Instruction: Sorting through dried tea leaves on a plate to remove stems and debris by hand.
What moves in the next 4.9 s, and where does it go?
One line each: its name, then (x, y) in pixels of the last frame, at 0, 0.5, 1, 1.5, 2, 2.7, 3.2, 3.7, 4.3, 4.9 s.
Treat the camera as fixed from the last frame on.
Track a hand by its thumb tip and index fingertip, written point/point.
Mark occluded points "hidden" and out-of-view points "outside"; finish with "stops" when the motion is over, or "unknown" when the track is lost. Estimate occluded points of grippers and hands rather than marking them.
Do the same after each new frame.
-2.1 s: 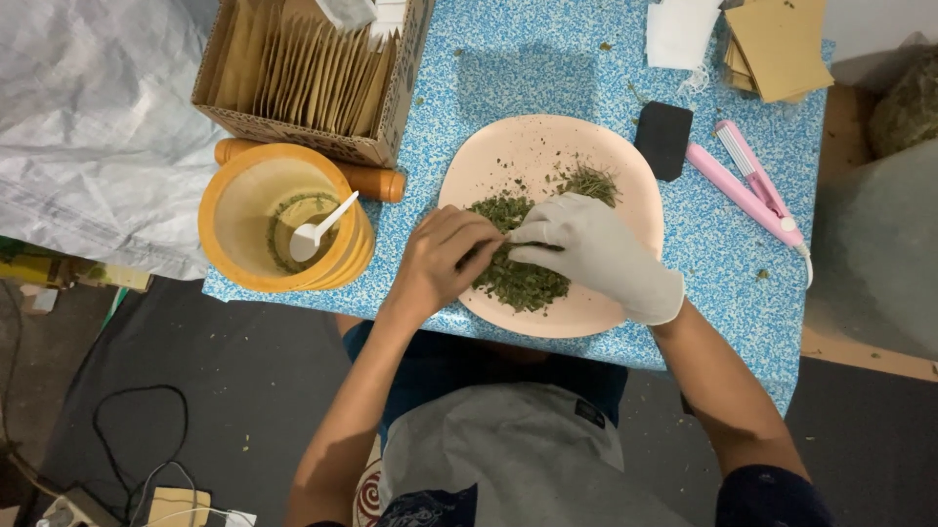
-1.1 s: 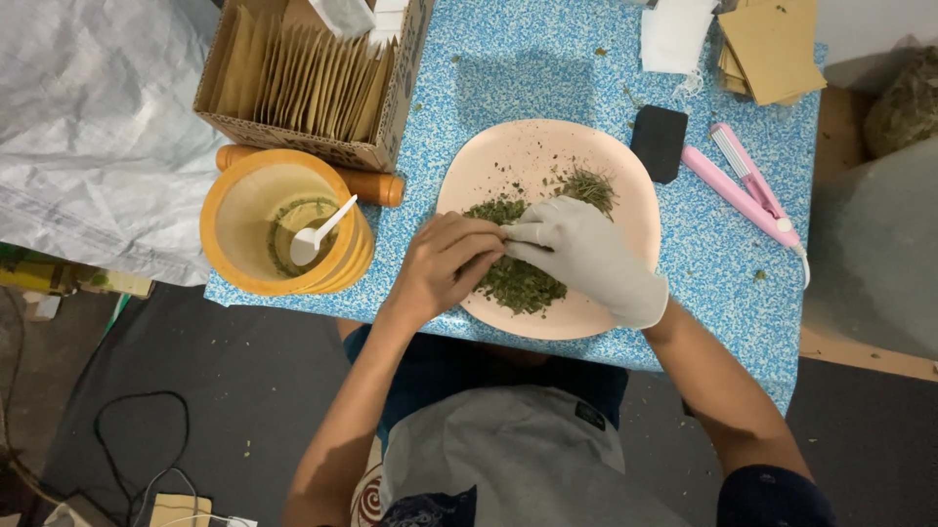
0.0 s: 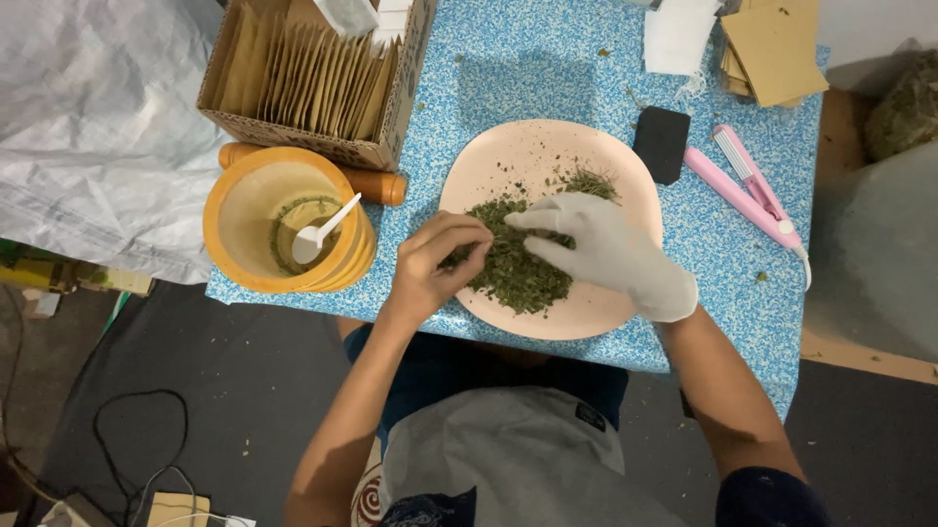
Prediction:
thin dried tea stem: hidden hidden hidden (503, 247) (503, 250) (496, 241) (497, 238) (606, 194) hidden hidden
left hand: (488, 241)/(495, 238) (481, 234)/(490, 232) (492, 246)/(496, 243) (498, 256)/(501, 256) (495, 256)/(499, 257) (493, 249)/(497, 247) (494, 245)/(497, 243) (478, 233)/(485, 220) (477, 228)/(493, 225) (496, 263)/(502, 259)
right hand: (523, 240)/(515, 227) (519, 251)/(524, 239) (519, 247)/(522, 240) (508, 253)/(504, 247) (511, 252)/(516, 246) (499, 241)/(500, 229) (496, 240)/(499, 236) (605, 205)/(609, 196) (641, 166)/(638, 170) (542, 279)/(552, 269)

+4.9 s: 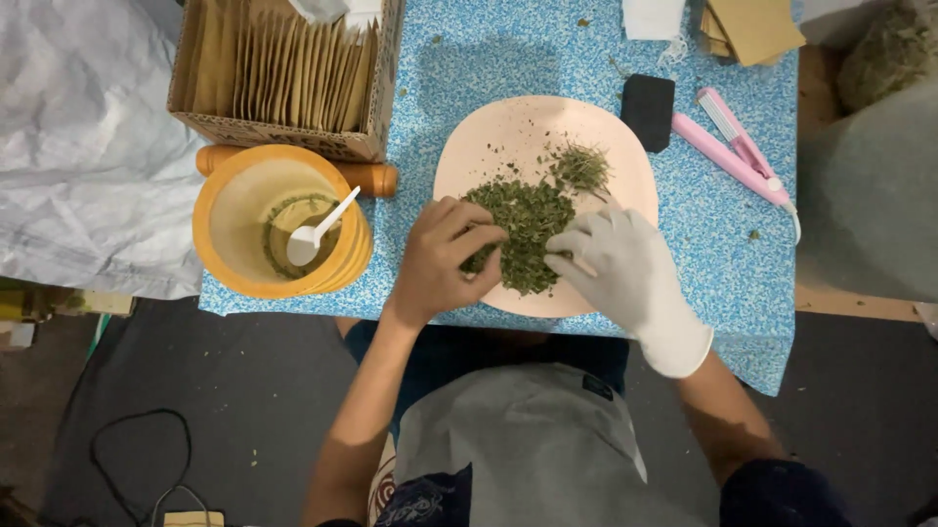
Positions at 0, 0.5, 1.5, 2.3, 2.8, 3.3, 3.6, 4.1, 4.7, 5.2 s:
thin dried tea stem: hidden hidden (538, 260) (538, 257) (597, 166) hidden hidden hidden hidden hidden
left hand: (501, 245)/(507, 241) (521, 251)/(527, 249) (533, 257)/(530, 258) (529, 258)/(529, 258) (533, 265)/(535, 251) (530, 265)/(529, 257) (527, 262)/(527, 255) (538, 266)/(531, 259) (531, 260)/(532, 264) (530, 256)/(530, 265)
right hand: (546, 258)/(554, 246) (540, 259)/(544, 259) (544, 261)/(553, 255) (548, 256)/(551, 252) (594, 169)/(605, 164) (619, 159)/(622, 162) (577, 232)/(569, 227) (555, 260)/(561, 253) (538, 261)/(547, 258) (545, 252)/(548, 250)

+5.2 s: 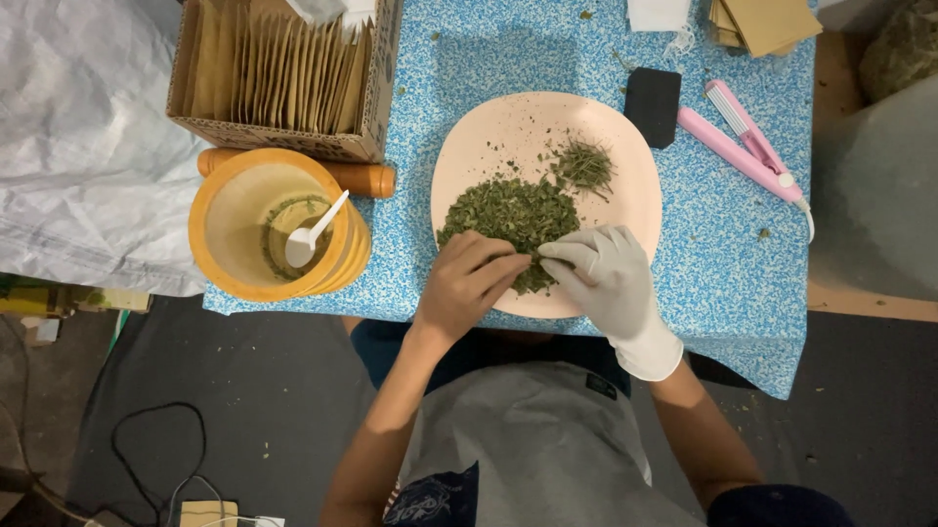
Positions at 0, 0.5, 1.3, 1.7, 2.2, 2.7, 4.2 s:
thin dried tea stem: (533, 256) (538, 259) (532, 263) (528, 259) (534, 216) (538, 161) hidden
left hand: (526, 258)/(526, 266) (532, 265)/(529, 269) (530, 271)/(528, 275) (525, 266)/(524, 274) (536, 221)/(535, 228) (533, 163)/(534, 166) (522, 174)/(516, 182)
right hand: (543, 252)/(546, 250) (544, 258)/(547, 248) (539, 263)/(539, 258) (564, 245)/(550, 233) (534, 228)/(538, 210) (537, 163)/(537, 159) (542, 189)/(551, 177)

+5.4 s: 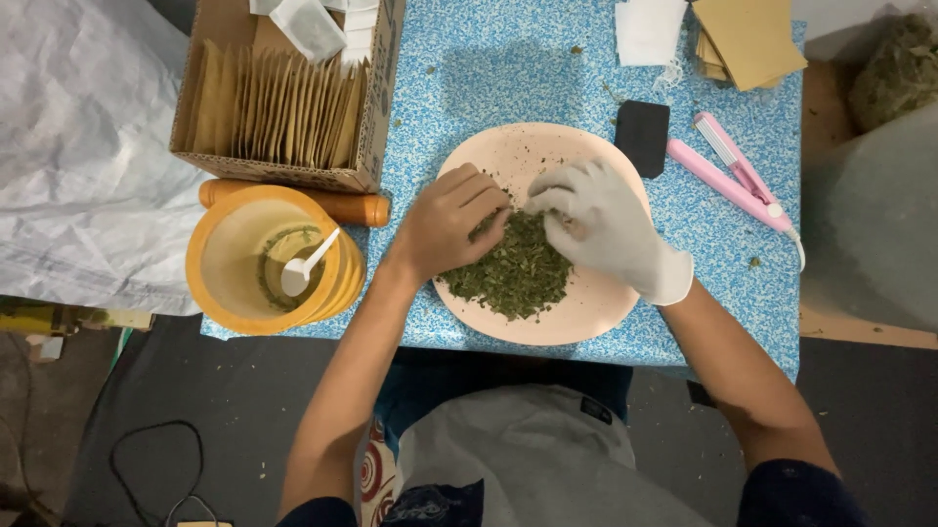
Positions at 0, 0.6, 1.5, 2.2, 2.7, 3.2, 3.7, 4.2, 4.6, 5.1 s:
left hand: (509, 209)/(504, 216) (516, 210)/(514, 213) (516, 210)/(524, 203) (518, 213)/(523, 196) (516, 219)/(516, 204) (516, 220)/(516, 207) (542, 248)/(540, 239) (536, 274)/(536, 274) (518, 262)/(516, 263) (499, 259)/(506, 268)
right hand: (538, 216)/(536, 211) (534, 209)/(548, 205) (565, 204)/(568, 188) (560, 195)/(565, 186) (569, 222)/(565, 215) (557, 266)/(559, 253) (553, 264)/(553, 253) (542, 274)/(542, 269) (534, 268)/(533, 260) (547, 284)/(545, 264)

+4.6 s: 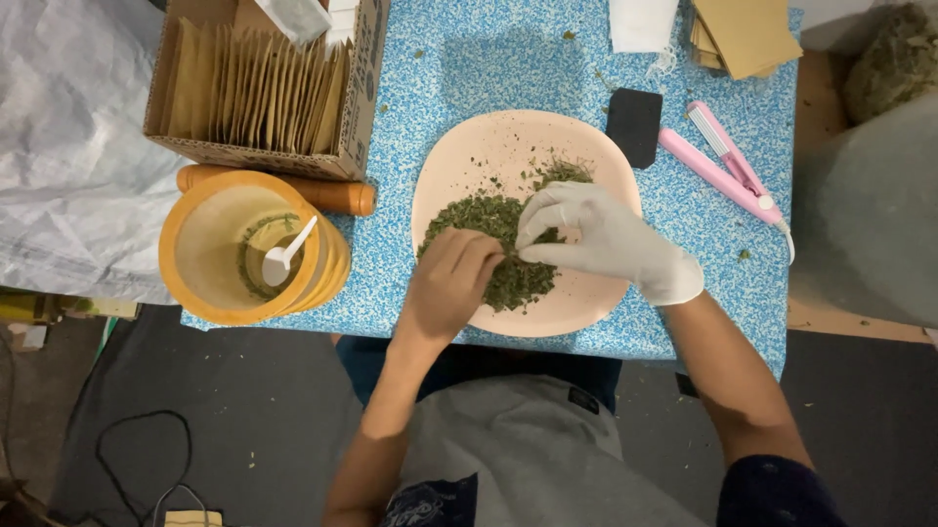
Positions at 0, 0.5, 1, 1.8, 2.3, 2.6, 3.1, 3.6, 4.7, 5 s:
thin pale tea stem: hidden hidden hidden (523, 262) (524, 261) (522, 260) (510, 255) (506, 253) stops
left hand: (504, 252)/(502, 253) (484, 249)/(492, 259) (500, 263)/(505, 268) (521, 270)/(518, 268) (522, 268)/(521, 267) (521, 267)/(521, 268) (506, 257)/(506, 257) (496, 252)/(501, 251) (489, 252)/(494, 250) (485, 250)/(488, 248)
right hand: (520, 259)/(520, 251) (534, 275)/(533, 254) (529, 265)/(533, 256) (526, 264)/(529, 256) (525, 266)/(529, 259) (526, 263)/(526, 258) (516, 269)/(514, 248) (509, 254)/(514, 248) (504, 259)/(503, 254) (524, 243)/(506, 241)

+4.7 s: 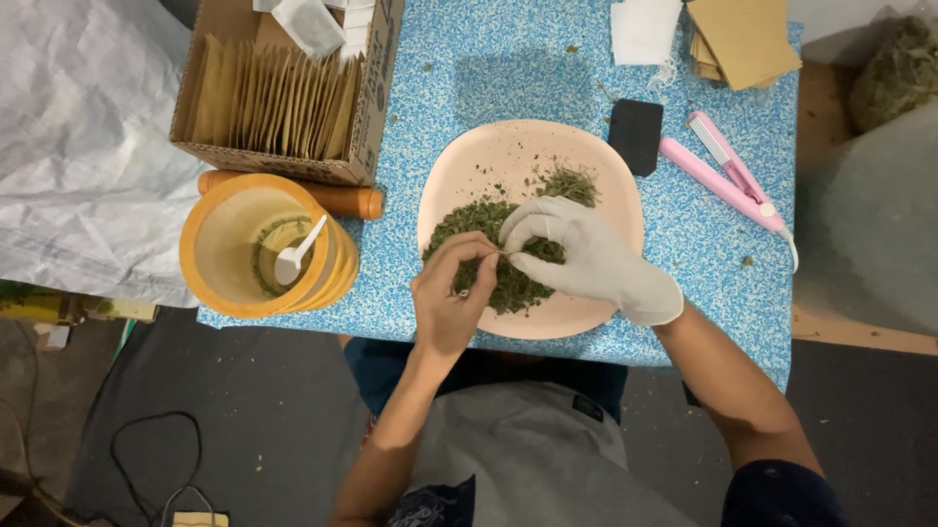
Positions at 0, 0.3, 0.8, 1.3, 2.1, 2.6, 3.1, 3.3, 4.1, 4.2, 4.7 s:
thin pale tea stem: (503, 252) (505, 250) (491, 242) (508, 229) hidden hidden hidden hidden hidden hidden hidden
thin dried tea stem: hidden hidden hidden hidden hidden hidden hidden hidden (483, 254) (484, 254) (550, 186)
left hand: (492, 251)/(496, 250) (488, 250)/(490, 248) (493, 248)/(498, 251) (491, 244)/(494, 233) (457, 241)/(473, 232) (444, 239)/(468, 230) (454, 242)/(471, 230) (459, 248)/(476, 237) (479, 260)/(485, 256) (480, 261)/(486, 257) (462, 244)/(462, 240)
right hand: (506, 260)/(505, 256) (526, 244)/(508, 243) (502, 252)/(500, 236) (509, 234)/(508, 234) (598, 162)/(603, 157) (505, 254)/(501, 245) (497, 269)/(504, 256) (495, 264)/(501, 260) (485, 256)/(486, 250) (488, 255)/(487, 248) (549, 186)/(552, 182)

